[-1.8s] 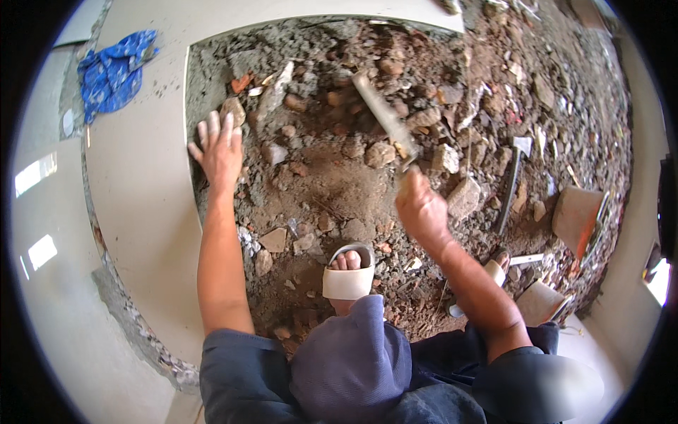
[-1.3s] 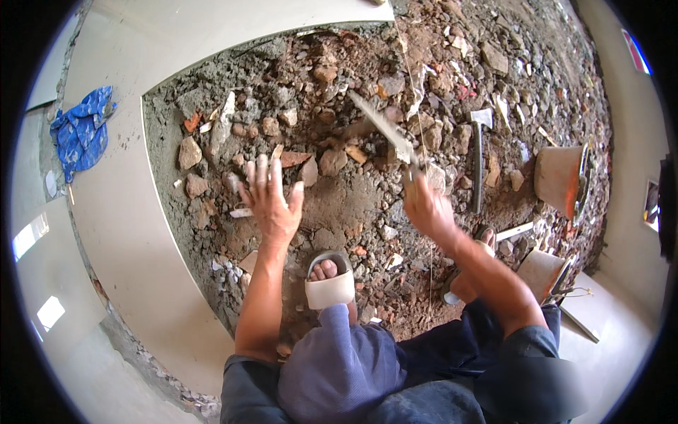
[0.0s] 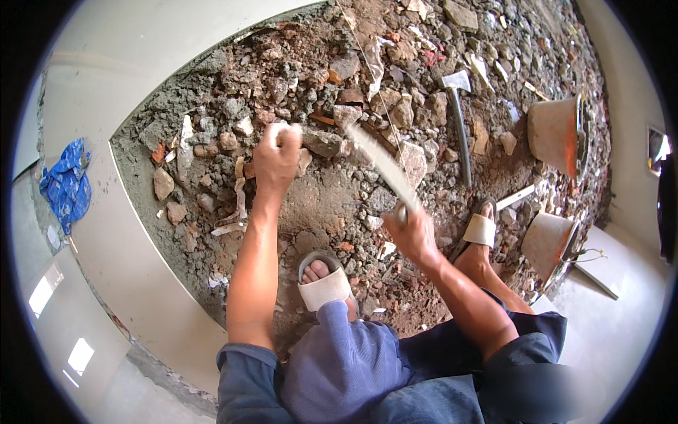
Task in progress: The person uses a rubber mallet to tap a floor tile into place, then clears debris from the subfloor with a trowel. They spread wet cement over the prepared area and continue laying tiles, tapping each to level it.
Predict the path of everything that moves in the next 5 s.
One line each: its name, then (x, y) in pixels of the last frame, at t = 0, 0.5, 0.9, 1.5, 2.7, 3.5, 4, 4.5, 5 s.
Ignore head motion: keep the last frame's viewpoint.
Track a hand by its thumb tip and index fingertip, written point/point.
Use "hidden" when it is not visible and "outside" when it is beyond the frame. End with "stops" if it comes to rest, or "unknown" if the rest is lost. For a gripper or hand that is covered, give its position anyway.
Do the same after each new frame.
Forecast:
steel trowel: (383, 167) (323, 103) (314, 103) (301, 102) (212, 169) (381, 92) (294, 115) (245, 102) (181, 94)
oblong grey stone: (324, 142) (338, 145) (486, 116) hidden hidden hidden hidden hidden hidden
left hand: (291, 129)/(293, 132) (319, 152)/(316, 133) (475, 154)/(456, 105) (295, 177)/(285, 173) (226, 259)/(208, 258) (271, 169)/(267, 148) (229, 287)/(219, 284) (232, 302)/(225, 299) (236, 306)/(229, 306)
right hand: (388, 217)/(399, 208) (351, 152)/(365, 141) (526, 128)/(533, 124) (321, 160)/(336, 147) (252, 222)/(259, 203) (383, 157)/(389, 151) (321, 151)/(328, 132) (296, 104)/(301, 97) (224, 123)/(234, 108)

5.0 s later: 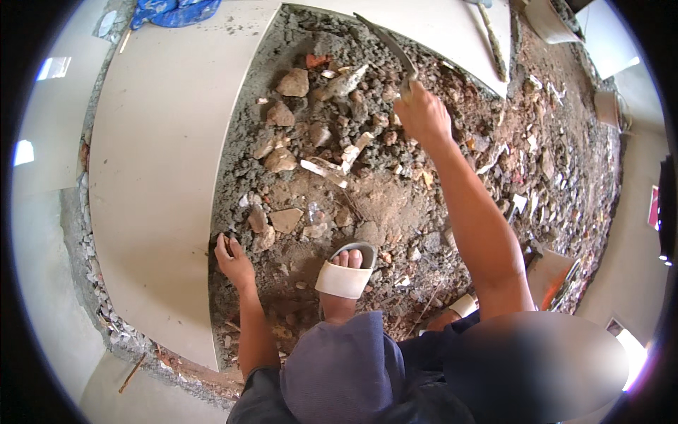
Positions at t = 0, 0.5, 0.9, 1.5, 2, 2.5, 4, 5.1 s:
steel trowel: (392, 51) (337, 69) (363, 142) (345, 195) (425, 168) (461, 195) (551, 317) (566, 309)
bent whitish scrap strip: (334, 170) (334, 170) (334, 170) (306, 187) (286, 208) hidden hidden hidden
left hand: (232, 240)/(221, 234) (239, 239)/(225, 233) (268, 241)/(246, 230) (287, 227)/(262, 214) (293, 211)/(272, 192) (316, 192)/(303, 171) (483, 193)/(481, 174) (457, 191)/(434, 188)
right hand: (402, 102)/(409, 99) (363, 113)/(368, 111) (377, 195)/(387, 189) (348, 242)/(355, 231) (430, 215)/(438, 209) (459, 245)/(465, 243) (551, 343)/(553, 338) (538, 331)/(537, 329)

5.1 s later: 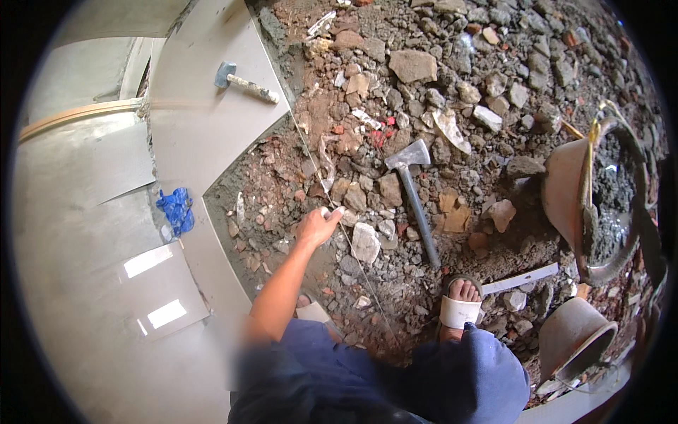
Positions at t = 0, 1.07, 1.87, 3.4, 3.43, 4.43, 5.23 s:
left hand: (340, 211)/(326, 222) (329, 218)/(317, 218) (291, 232)/(280, 228) (350, 218)/(354, 217) (350, 218)/(355, 217) (288, 195)/(291, 191) (273, 144)/(264, 132)
right hand: (587, 319)/(595, 308) (483, 286)/(489, 276) (459, 289)/(466, 281) (466, 292)/(475, 284) (464, 291)/(473, 285) (516, 334)/(524, 328) (469, 299)/(478, 294)

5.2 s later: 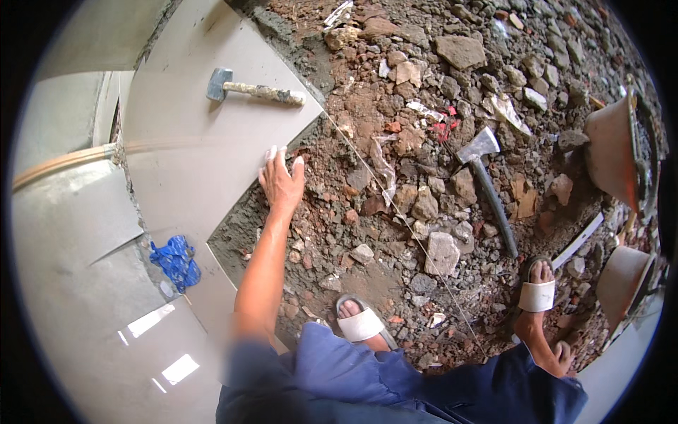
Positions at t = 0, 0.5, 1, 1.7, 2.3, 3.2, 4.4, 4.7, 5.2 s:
rubber mallet: (251, 90) (251, 90) (251, 90) (251, 90) (251, 90) (251, 90) (267, 142) (273, 137) (272, 144)
left hand: (298, 161)/(281, 148) (283, 157)/(263, 151) (283, 183)/(273, 176) (265, 261)/(260, 256) (286, 165)/(268, 149) (271, 155)/(259, 136) (271, 162)/(245, 141) (271, 161)/(245, 140) unknown
right hand: (541, 280)/(547, 272) (531, 288)/(538, 272) (564, 297)/(567, 293) (585, 230)/(589, 229) (448, 178)/(471, 153) (267, 112)/(268, 84) (297, 181)/(318, 181) (307, 175)/(326, 177) (303, 184)/(323, 186)

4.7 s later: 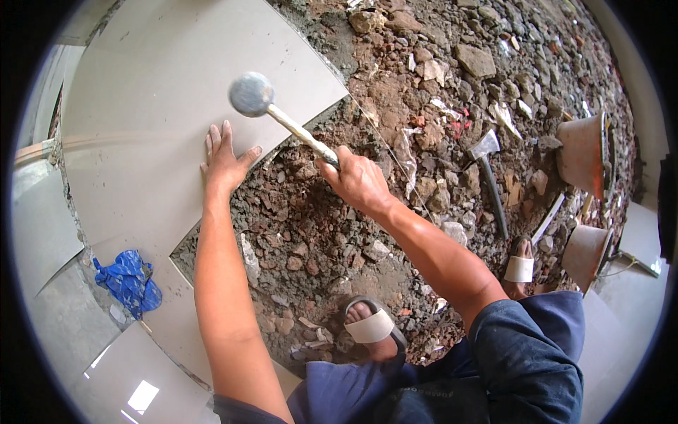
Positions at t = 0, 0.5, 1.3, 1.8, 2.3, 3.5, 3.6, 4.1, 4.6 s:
rubber mallet: (281, 118) (280, 127) (378, 228) (381, 232) (384, 229) (401, 225) (378, 216) (199, 106) (235, 113)
right hand: (321, 166)/(341, 168) (317, 176)/(337, 179) (390, 269)/(402, 269) (397, 272)/(408, 272) (397, 268)/(407, 268) (412, 263)/(411, 262) (391, 256)/(400, 250) (242, 120)/(255, 108) (442, 146)/(446, 120)

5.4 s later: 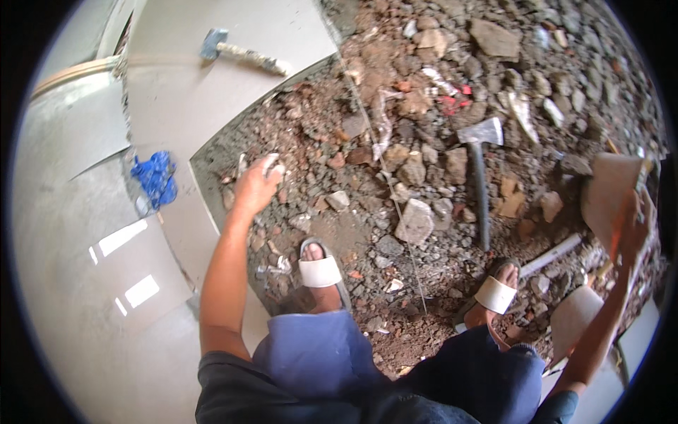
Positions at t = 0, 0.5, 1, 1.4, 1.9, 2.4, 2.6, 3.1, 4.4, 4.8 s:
orange-rimmed cement bucket: (617, 201) (617, 201) (617, 201) (635, 209) (634, 217) outside (261, 423) (252, 282) (168, 247) (225, 194)
short pale stick: hidden (270, 104) (301, 195) hidden hidden hidden hidden hidden hidden hidden
left hand: (278, 170)/(272, 157) (275, 106)/(262, 112) (306, 228)/(296, 229) (560, 412)/(553, 394) outside (337, 412)/(339, 392) (253, 373)/(279, 359) (302, 299)/(312, 282) (108, 321)/(108, 281) (181, 218)/(191, 206)

